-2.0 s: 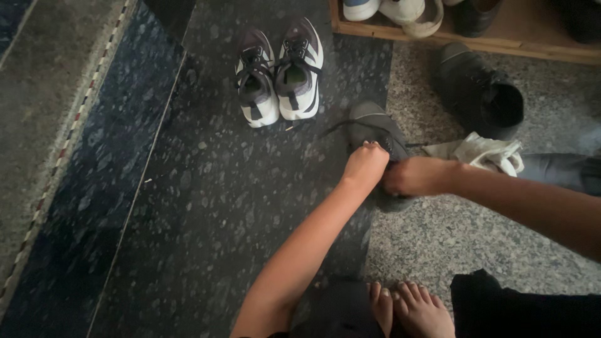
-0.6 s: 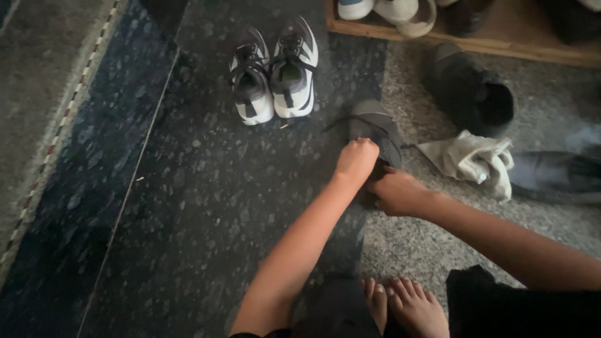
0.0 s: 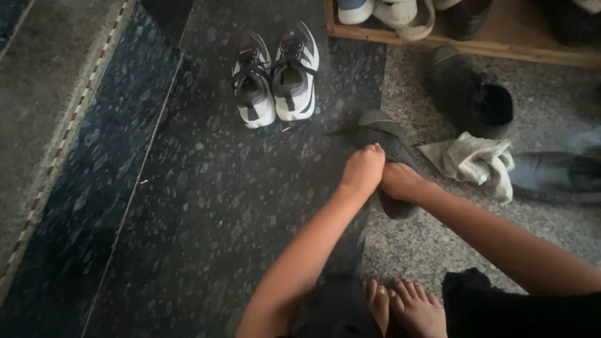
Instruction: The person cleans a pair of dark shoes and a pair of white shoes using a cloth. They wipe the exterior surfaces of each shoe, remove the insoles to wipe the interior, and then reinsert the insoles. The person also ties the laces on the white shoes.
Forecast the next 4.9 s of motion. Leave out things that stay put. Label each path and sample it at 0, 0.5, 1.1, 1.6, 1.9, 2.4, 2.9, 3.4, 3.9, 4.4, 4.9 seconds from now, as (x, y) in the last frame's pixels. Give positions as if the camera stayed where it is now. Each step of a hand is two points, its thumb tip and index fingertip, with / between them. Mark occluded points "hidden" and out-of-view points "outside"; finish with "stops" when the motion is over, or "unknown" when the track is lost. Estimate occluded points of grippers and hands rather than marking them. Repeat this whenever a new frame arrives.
dark grey lace-up shoe: (391, 155) (384, 150) (388, 154) (390, 159) (389, 163) (381, 159) (382, 163) (378, 171) (379, 181) (378, 178) (376, 175)
left hand: (375, 152)/(372, 151) (369, 148)/(366, 149) (349, 162)/(348, 160) (362, 161)/(358, 160) (327, 118)/(326, 126) (367, 147)/(363, 162) (345, 133)/(352, 142) (344, 144)/(348, 153) (396, 81)/(392, 80) (406, 77)/(402, 53) (376, 162)/(373, 156)
right hand: (378, 181)/(375, 181) (390, 199)/(389, 194) (411, 159)/(410, 135) (411, 158)/(401, 137) (411, 165)/(404, 145) (387, 142)/(389, 139) (424, 131)/(419, 139) (424, 141)/(423, 149) (419, 80)/(406, 75) (404, 96)/(405, 87) (405, 78)/(404, 66)

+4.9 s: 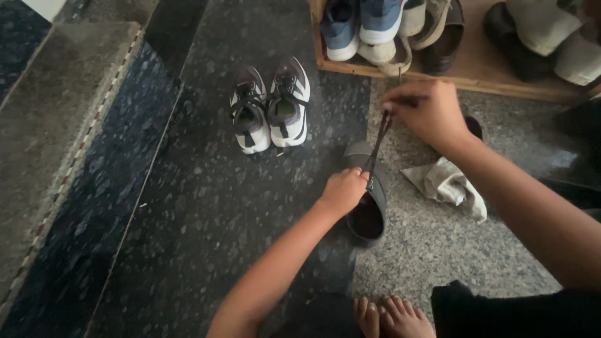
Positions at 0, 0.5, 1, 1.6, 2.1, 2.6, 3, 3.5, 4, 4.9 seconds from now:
left hand: (367, 182)/(364, 176) (365, 183)/(360, 180) (373, 179)/(366, 181) (366, 173)/(358, 178) (351, 183)/(344, 192) (354, 187)/(347, 182) (357, 188)/(353, 186) (356, 194)/(345, 186) (355, 193)/(352, 195) (363, 184)/(371, 188)
right hand: (389, 107)/(388, 97) (377, 193)/(369, 176) (374, 190)/(376, 180) (438, 151)/(435, 155) (473, 141)/(479, 152) (405, 176)/(406, 141) (366, 194)/(362, 185) (368, 195)/(364, 188) (382, 184)/(374, 173) (386, 194)/(379, 180)

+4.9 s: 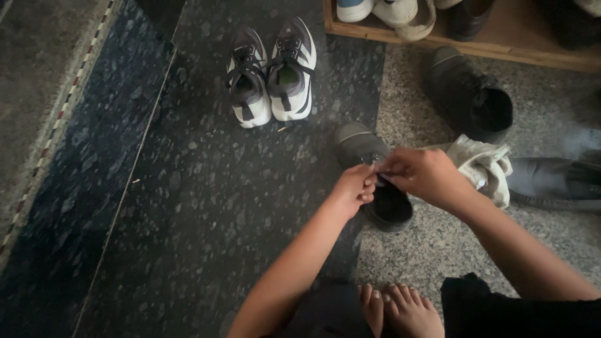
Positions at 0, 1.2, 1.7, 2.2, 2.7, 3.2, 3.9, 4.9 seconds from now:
left hand: (370, 167)/(379, 172) (373, 181)/(377, 195) (366, 173)/(368, 187) (364, 175)/(367, 189) (361, 178)/(358, 168) (360, 180)/(359, 169) (381, 178)/(379, 171) (376, 182)/(376, 177)
right hand: (396, 180)/(389, 164) (378, 180)/(364, 173) (376, 174)/(371, 164) (376, 177)/(375, 169) (410, 158)/(410, 161) (417, 158)/(419, 160) (395, 175)/(387, 159) (414, 182)/(414, 176)

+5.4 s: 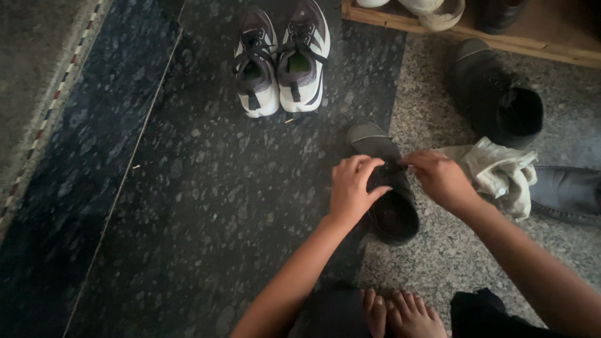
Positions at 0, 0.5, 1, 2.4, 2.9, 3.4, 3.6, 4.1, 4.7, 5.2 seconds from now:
dark grey lace-up shoe: (385, 183) (385, 183) (386, 182) (385, 181) (385, 181) (386, 181) (387, 181) (387, 183) (420, 179) (424, 170)
dark grey lace-up shoe: (495, 94) (495, 94) (495, 94) (495, 94) (495, 94) (495, 94) (495, 94) (492, 87) (474, 83) (339, 150)
left hand: (386, 187)/(380, 162) (387, 184)/(385, 174) (386, 183)/(384, 178) (375, 182)/(368, 183) (374, 180)/(368, 183) (367, 177)/(365, 180) (367, 178)/(365, 181) (384, 192)/(351, 160) (401, 188)/(380, 154) (346, 164)/(333, 148)
right hand: (412, 171)/(404, 161) (399, 182)/(397, 174) (408, 176)/(409, 171) (408, 173)/(410, 170) (394, 165)/(394, 161) (404, 171)/(407, 167) (407, 169)/(409, 167) (478, 130)/(505, 111) (485, 114)/(493, 115) (353, 195)/(361, 184)

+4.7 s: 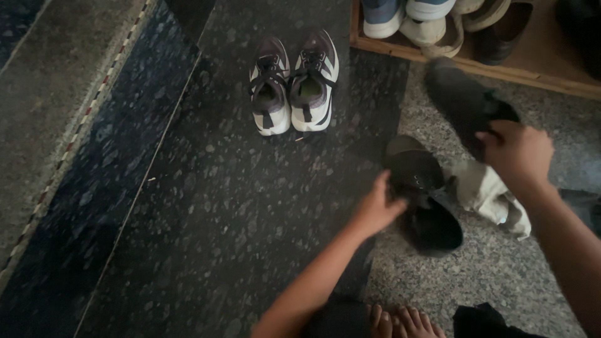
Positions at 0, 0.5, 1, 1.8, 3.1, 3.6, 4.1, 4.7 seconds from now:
dark grey lace-up shoe: (422, 195) (425, 186) (424, 184) (466, 138) stops
dark grey lace-up shoe: (470, 108) (346, 165) (375, 182) (371, 189) stops
left hand: (403, 203)/(384, 171) (352, 179)/(339, 164) (362, 196)/(346, 179) (363, 195)/(359, 182) (372, 206)/(358, 187) (360, 197)/(358, 192) (368, 192)/(357, 191) (362, 188)/(357, 194)
right hand: (481, 135)/(489, 136) (358, 208)/(366, 198) (405, 221)/(409, 201) (396, 196)/(390, 186) (389, 187)/(388, 177) (393, 172)/(389, 169) (396, 178)/(393, 171) (399, 173)/(396, 166)

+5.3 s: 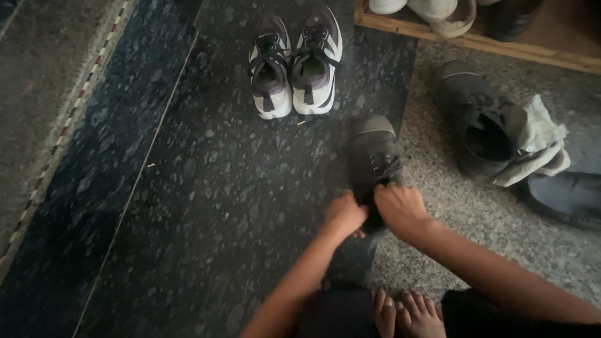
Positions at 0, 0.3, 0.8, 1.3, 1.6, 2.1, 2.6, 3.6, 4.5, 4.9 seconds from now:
dark grey lace-up shoe: (474, 118) (474, 118) (474, 118) (474, 118) (474, 118) (474, 118) (474, 118) (474, 118) (430, 141) (424, 146)
dark grey lace-up shoe: (375, 169) (378, 168) (379, 167) (387, 171) (387, 171) (384, 172) (383, 172) (384, 171) (379, 149) (381, 144)
left hand: (364, 207)/(352, 204) (363, 211)/(359, 215) (364, 201)/(354, 193) (363, 202)/(356, 197) (364, 201)/(355, 198) (361, 199)/(352, 195) (360, 202)/(354, 202) (363, 202)/(357, 205) (372, 172)/(362, 159) (332, 151)/(332, 142)
right hand: (387, 203)/(385, 196) (386, 201)/(385, 191) (382, 206)/(377, 201) (384, 222)/(382, 214) (384, 226)/(385, 219) (381, 225)/(378, 218) (387, 223)/(379, 217) (388, 224)/(378, 218) (404, 199)/(411, 164) (418, 150)/(413, 148)

